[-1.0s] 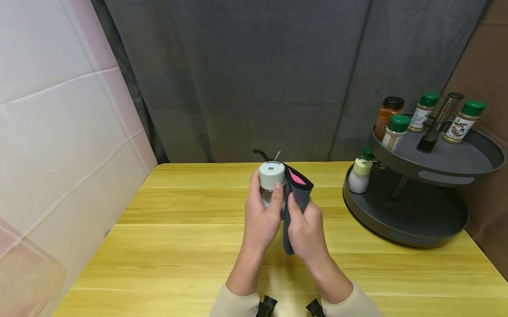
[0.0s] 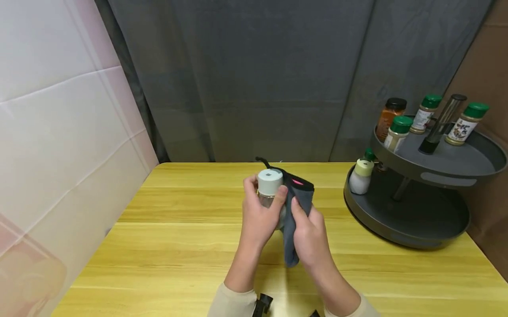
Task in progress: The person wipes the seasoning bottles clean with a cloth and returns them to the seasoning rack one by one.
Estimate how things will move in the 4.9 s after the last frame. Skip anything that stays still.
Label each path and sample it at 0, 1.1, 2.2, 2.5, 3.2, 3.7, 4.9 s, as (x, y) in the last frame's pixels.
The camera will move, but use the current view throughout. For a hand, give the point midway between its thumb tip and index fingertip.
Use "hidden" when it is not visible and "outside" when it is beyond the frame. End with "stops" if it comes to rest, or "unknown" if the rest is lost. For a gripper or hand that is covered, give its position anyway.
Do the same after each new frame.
glass salt shaker with pale blue cap: (271, 195) (283, 196) (274, 190) (282, 195) (277, 195) (274, 192) (277, 196)
gray and pink cloth: (297, 205) (305, 189) (294, 203) (305, 194) (300, 200) (299, 196) (299, 194)
left hand: (267, 181) (279, 184) (269, 177) (278, 182) (273, 181) (269, 179) (275, 183)
right hand: (278, 194) (290, 175) (278, 200) (288, 185) (283, 189) (279, 191) (281, 193)

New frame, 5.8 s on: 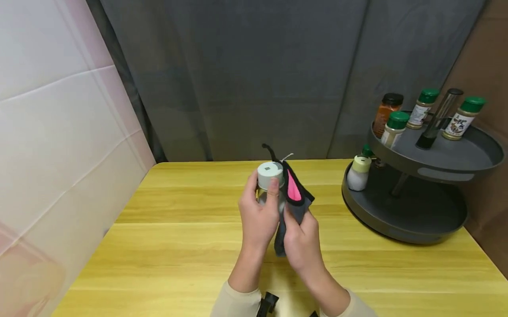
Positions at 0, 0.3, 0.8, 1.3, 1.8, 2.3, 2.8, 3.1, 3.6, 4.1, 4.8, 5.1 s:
glass salt shaker with pale blue cap: (270, 187) (273, 195) (276, 189) (280, 196) (271, 190) (277, 193) (277, 194) (273, 193) (279, 196) (272, 192) (267, 190) (267, 193)
gray and pink cloth: (293, 203) (298, 206) (300, 192) (302, 195) (293, 207) (301, 187) (297, 198) (297, 187) (300, 195) (293, 212) (292, 203) (292, 213)
left hand: (262, 172) (262, 177) (275, 178) (276, 182) (266, 176) (274, 182) (269, 178) (271, 180) (272, 180) (265, 176) (255, 170) (257, 173)
right hand: (274, 198) (281, 191) (279, 189) (284, 183) (274, 199) (282, 180) (276, 182) (278, 182) (280, 181) (274, 202) (271, 207) (273, 204)

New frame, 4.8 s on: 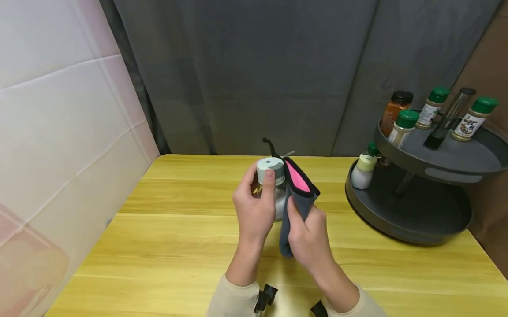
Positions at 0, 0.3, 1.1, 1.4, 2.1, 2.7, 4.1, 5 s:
glass salt shaker with pale blue cap: (272, 186) (272, 189) (274, 185) (283, 191) (278, 189) (273, 189) (284, 173) (300, 179)
gray and pink cloth: (297, 200) (297, 210) (294, 210) (304, 199) (297, 205) (296, 197) (309, 176) (321, 168)
left hand: (261, 166) (262, 169) (272, 169) (281, 176) (274, 171) (270, 175) (283, 160) (295, 169)
right hand: (275, 203) (278, 200) (274, 199) (284, 182) (279, 188) (275, 197) (291, 168) (306, 162)

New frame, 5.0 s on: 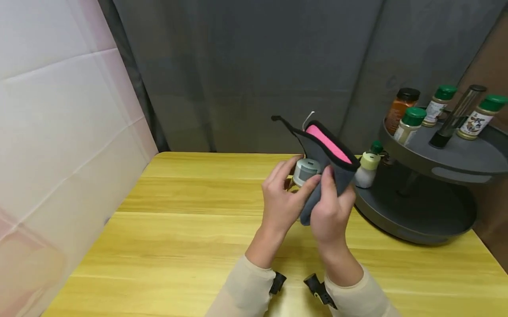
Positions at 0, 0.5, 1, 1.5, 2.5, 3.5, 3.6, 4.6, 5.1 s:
glass salt shaker with pale blue cap: (304, 179) (282, 190) (279, 187) (280, 196) (284, 196) (277, 191) (277, 190) (275, 191) (274, 195)
gray and pink cloth: (326, 167) (300, 206) (302, 190) (301, 199) (305, 199) (300, 193) (300, 187) (297, 183) (296, 205)
left hand: (298, 168) (276, 168) (273, 170) (263, 178) (274, 178) (269, 175) (270, 175) (267, 173) (264, 173)
right hand: (311, 162) (283, 189) (279, 189) (282, 186) (288, 180) (279, 174) (280, 172) (274, 175) (274, 194)

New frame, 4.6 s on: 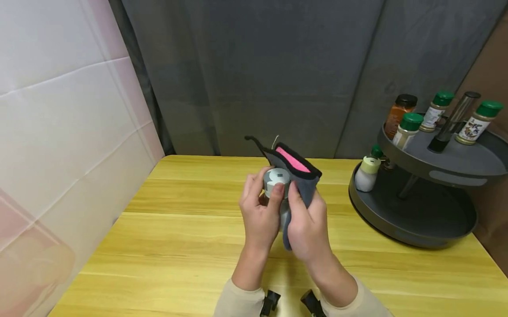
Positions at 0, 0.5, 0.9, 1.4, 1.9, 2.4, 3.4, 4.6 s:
glass salt shaker with pale blue cap: (276, 191) (276, 195) (284, 195) (277, 194) (288, 196) (274, 188) (276, 192) (278, 191)
gray and pink cloth: (298, 184) (297, 205) (301, 199) (300, 195) (307, 201) (297, 197) (299, 195) (300, 201)
left hand: (269, 174) (266, 174) (270, 179) (274, 181) (283, 183) (270, 177) (273, 178) (265, 173)
right hand: (276, 176) (275, 195) (284, 183) (280, 191) (289, 184) (278, 195) stops

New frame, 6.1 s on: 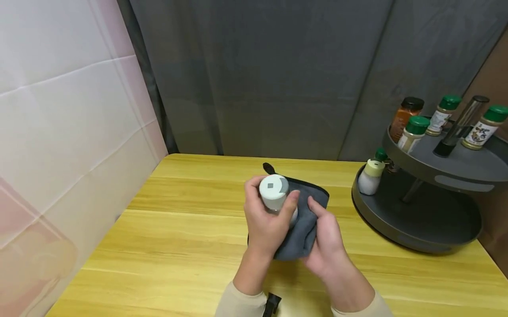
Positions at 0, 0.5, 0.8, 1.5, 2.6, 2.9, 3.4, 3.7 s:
glass salt shaker with pale blue cap: (277, 199) (276, 196) (288, 200) (286, 195) (270, 194) stops
gray and pink cloth: (300, 220) (302, 227) (307, 222) (313, 192) (305, 213) (311, 204) (303, 216) (306, 213)
left hand: (274, 182) (272, 178) (280, 181) (283, 185) (259, 176) (261, 176) stops
right hand: (288, 193) (296, 196) (293, 190) (293, 194) (294, 188) (304, 180) (292, 189) (298, 186)

